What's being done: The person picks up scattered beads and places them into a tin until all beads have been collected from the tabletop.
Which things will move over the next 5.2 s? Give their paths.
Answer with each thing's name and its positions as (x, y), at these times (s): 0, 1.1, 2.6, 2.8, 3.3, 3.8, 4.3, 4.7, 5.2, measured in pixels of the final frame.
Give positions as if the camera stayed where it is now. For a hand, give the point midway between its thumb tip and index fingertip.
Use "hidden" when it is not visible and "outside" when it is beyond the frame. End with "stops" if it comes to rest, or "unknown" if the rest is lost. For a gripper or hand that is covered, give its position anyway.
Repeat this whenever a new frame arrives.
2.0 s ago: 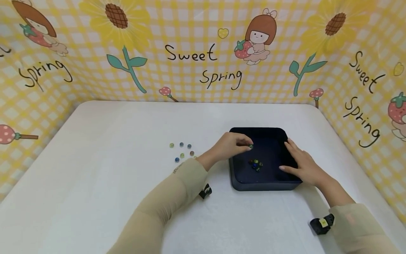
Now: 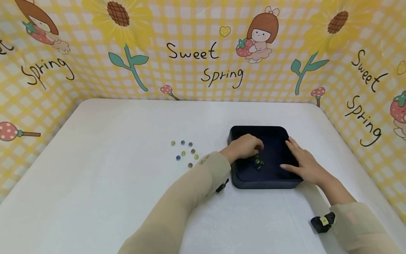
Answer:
yellow-green glass bead: (173, 143) (173, 143) hidden hidden hidden (173, 143) (174, 143) (174, 143) (180, 136)
left hand: (254, 150) (235, 148) (183, 144) (179, 143) (172, 141) (169, 140) (168, 142) (169, 143) (175, 137)

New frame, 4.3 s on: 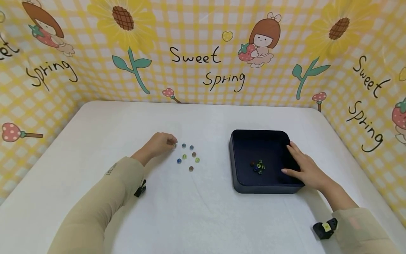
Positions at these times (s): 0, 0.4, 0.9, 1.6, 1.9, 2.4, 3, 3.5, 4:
yellow-green glass bead: (174, 145) (174, 146) (181, 139) (203, 138) (214, 140) (235, 145) (257, 153) (261, 155) (260, 159)
left hand: (169, 145) (170, 145) (175, 140) (196, 139) (207, 140) (228, 145) (249, 153) (254, 155) (253, 158)

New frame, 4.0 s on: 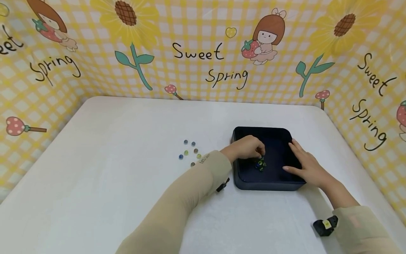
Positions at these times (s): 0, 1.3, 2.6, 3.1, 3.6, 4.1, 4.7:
left hand: (255, 156) (256, 151) (227, 143) (206, 137) (191, 135) (182, 146) (178, 155)

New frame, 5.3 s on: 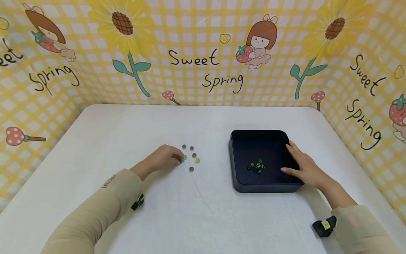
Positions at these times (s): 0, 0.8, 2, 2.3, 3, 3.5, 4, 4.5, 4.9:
blue glass bead: (180, 161) (194, 149) (243, 148) (250, 151) (258, 155) (259, 158) hidden hidden hidden
left hand: (176, 161) (188, 149) (235, 148) (243, 151) (251, 154) (252, 157) (251, 159) (252, 157) (252, 151)

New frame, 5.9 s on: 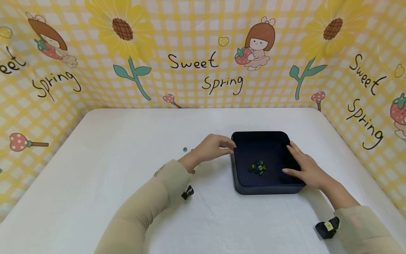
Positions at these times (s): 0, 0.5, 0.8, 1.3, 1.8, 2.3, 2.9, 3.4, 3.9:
blue-gray glass bead: (185, 149) hidden hidden hidden (185, 149) (185, 149) (187, 143) (198, 142) (214, 144)
left hand: (226, 149) (209, 145) (199, 145) (187, 145) (180, 147) (180, 148) (182, 143) (192, 142) (208, 144)

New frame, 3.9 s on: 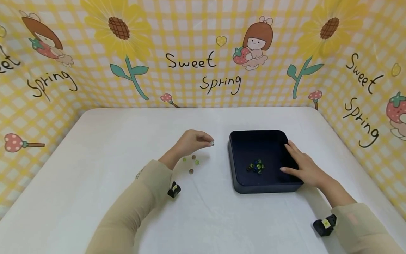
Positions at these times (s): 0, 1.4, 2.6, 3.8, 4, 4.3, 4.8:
blue-gray glass bead: (213, 143) (254, 152) (255, 159) hidden hidden hidden hidden
left hand: (206, 143) (246, 152) (248, 159) (250, 153) (246, 152) (236, 150) (222, 148)

